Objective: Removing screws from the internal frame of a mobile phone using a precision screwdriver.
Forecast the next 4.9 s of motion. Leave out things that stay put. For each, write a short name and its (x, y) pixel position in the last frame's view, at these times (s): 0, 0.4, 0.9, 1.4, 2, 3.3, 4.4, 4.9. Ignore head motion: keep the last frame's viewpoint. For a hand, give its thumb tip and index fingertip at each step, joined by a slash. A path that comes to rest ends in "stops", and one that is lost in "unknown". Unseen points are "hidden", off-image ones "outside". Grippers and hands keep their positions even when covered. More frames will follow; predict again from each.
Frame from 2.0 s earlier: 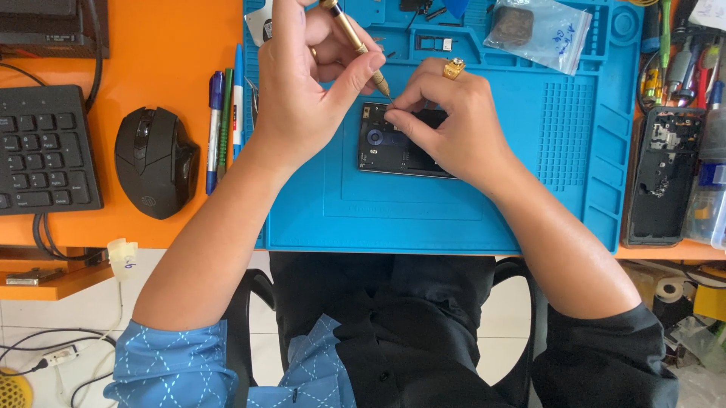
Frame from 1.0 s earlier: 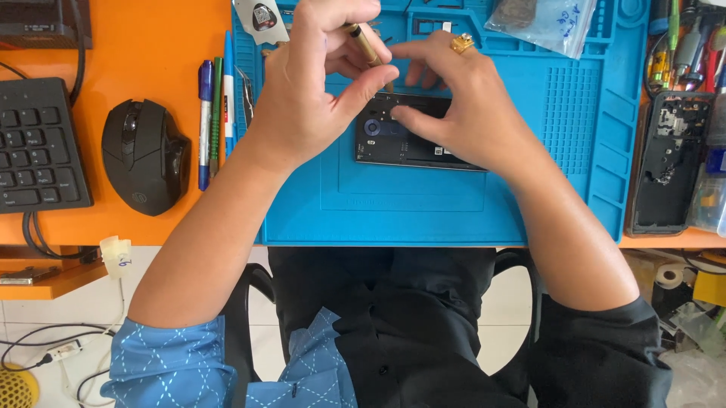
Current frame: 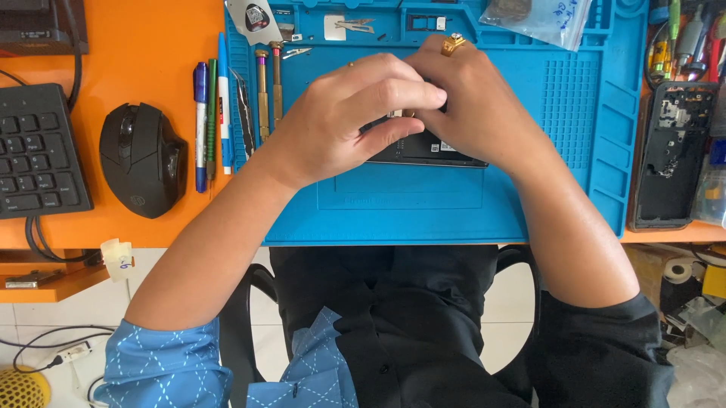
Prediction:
gold precision screwdriver: (407, 112) (413, 117) (415, 116) hidden hidden (324, 21) (290, 2) (326, 29)
black phone with exposed internal frame: (421, 139) (419, 137) (418, 136) (417, 137) (418, 139) (418, 131) (410, 120) (409, 121)
left hand: (424, 129)/(438, 101) (417, 113)/(439, 107) (422, 117)/(437, 110) (430, 126)/(432, 117) (427, 132)/(435, 115) (331, 11)/outside (301, 10)/(294, 2) (335, 13)/(315, 6)
right hand: (418, 93)/(422, 105) (427, 97)/(423, 106) (423, 97)/(420, 107) (419, 96)/(416, 107) (423, 99)/(412, 105) (413, 97)/(390, 83) (415, 85)/(394, 73) (375, 104)/(377, 77)

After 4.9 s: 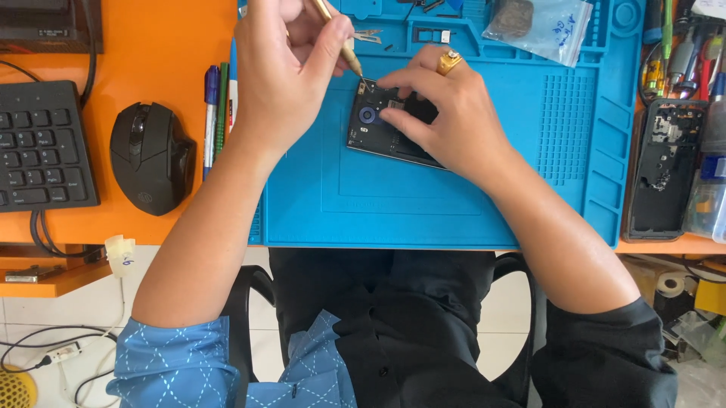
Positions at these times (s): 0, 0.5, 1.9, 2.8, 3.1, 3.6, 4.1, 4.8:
gold precision screwdriver: (338, 36) (355, 39) (363, 60) hidden hidden (412, 124) stops
left hand: (347, 21)/(328, 14) (379, 43)/outside (383, 71)/(375, 18) (428, 134)/(447, 125) (430, 148)/(446, 122) (420, 131)/(448, 121) (415, 122)/(450, 117) (429, 145)/(454, 113)
right hand: (380, 110)/(383, 84) (379, 111)/(390, 106) (383, 123)/(385, 73) (404, 110)/(413, 112) (410, 98)/(412, 112) (412, 108)/(413, 110) (412, 103)/(389, 99) (426, 99)/(398, 101)

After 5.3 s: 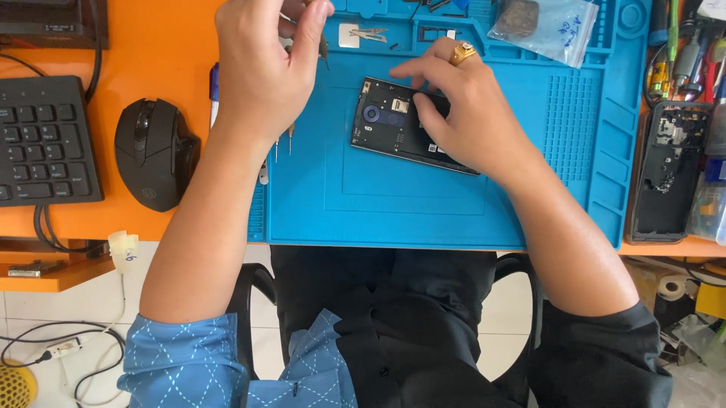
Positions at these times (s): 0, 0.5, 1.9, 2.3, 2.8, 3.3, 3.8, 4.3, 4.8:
gold precision screwdriver: (320, 41) (317, 45) (352, 53) (358, 58) (350, 64) (357, 73) (365, 80) (355, 69) (358, 77)
left hand: (324, 4)/outside outside/(314, 2) (378, 41)/(349, 3) (388, 56)/(367, 24) (378, 63)/(375, 56) (388, 72)/(379, 66) (394, 72)/(380, 71) (385, 71)/(378, 51) (386, 77)/(378, 58)
right hand: (425, 90)/(396, 75) (414, 91)/(395, 77) (384, 113)/(393, 111) (388, 110)/(396, 111) (377, 159)/(371, 78) (382, 151)/(385, 83) (381, 151)/(394, 88) (369, 142)/(379, 97) (377, 122)/(391, 114)

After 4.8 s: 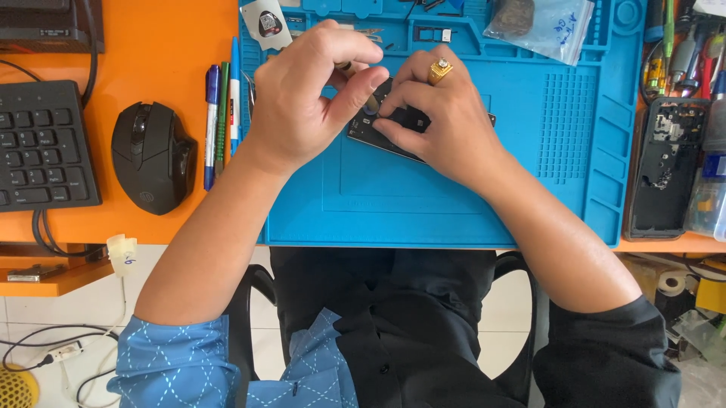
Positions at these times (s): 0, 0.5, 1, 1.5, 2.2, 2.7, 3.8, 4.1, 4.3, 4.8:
left hand: (381, 77)/(372, 58) (381, 78)/(372, 57) (385, 80)/(383, 64) (377, 81)/(372, 77) (390, 94)/(379, 88) (375, 91)/(399, 82) (375, 92)/(401, 83) (365, 95)/(396, 87) (361, 100)/(396, 86) (367, 90)/(389, 79)
right hand: (373, 122)/(387, 113) (378, 116)/(387, 111) (382, 112)/(390, 111) (374, 138)/(373, 87) (371, 136)/(375, 84) (373, 138)/(372, 87) (374, 140)/(373, 88) (374, 140)/(375, 87) (375, 140)/(376, 87) (371, 143)/(375, 83)

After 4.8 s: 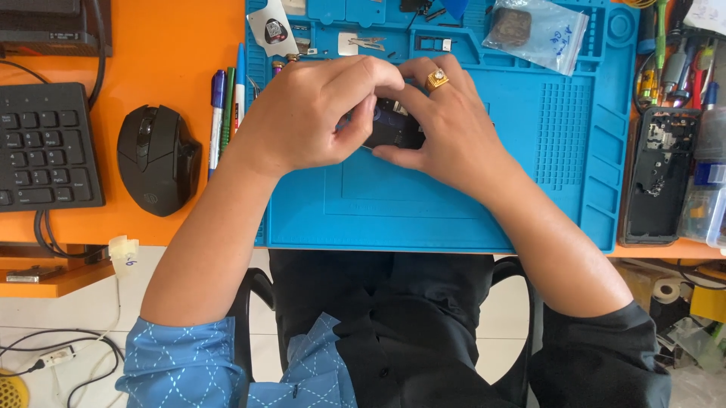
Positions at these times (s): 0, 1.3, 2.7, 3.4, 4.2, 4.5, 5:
gold precision screwdriver: hidden (352, 73) (351, 83) (343, 73) (322, 48) (346, 51) (329, 30)
black phone with exposed internal frame: (410, 131) (450, 109) (424, 103) (415, 113) (423, 137) stops
left hand: (372, 96)/(395, 86) (401, 88)/(402, 65) (395, 93)/(395, 95) (380, 71)/(384, 83) (342, 27)/(358, 22) (369, 58)/(365, 70) (355, 41)/(357, 45)
right hand: (373, 148)/(379, 90) (462, 51)/(472, 41) (466, 46)/(455, 46) (421, 79)/(418, 68) (422, 104)/(407, 100) (421, 106)/(414, 98) (423, 108)/(422, 101)

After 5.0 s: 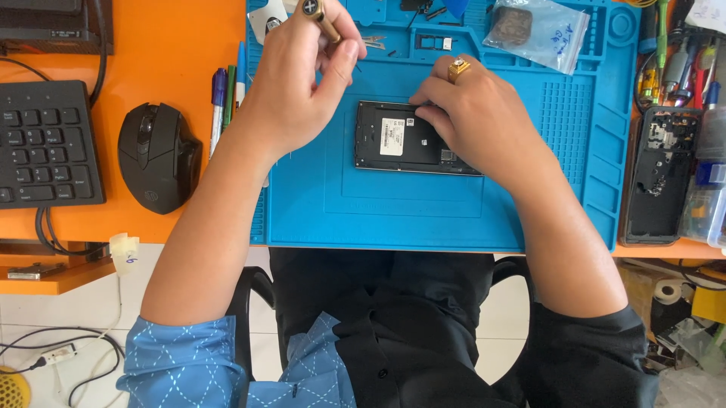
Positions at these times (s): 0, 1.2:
gold precision screwdriver: (329, 29) (394, 70)
left hand: (355, 40)/(357, 44) (393, 84)/(421, 40)
right hand: (423, 108)/(422, 101) (397, 106)/(403, 98)

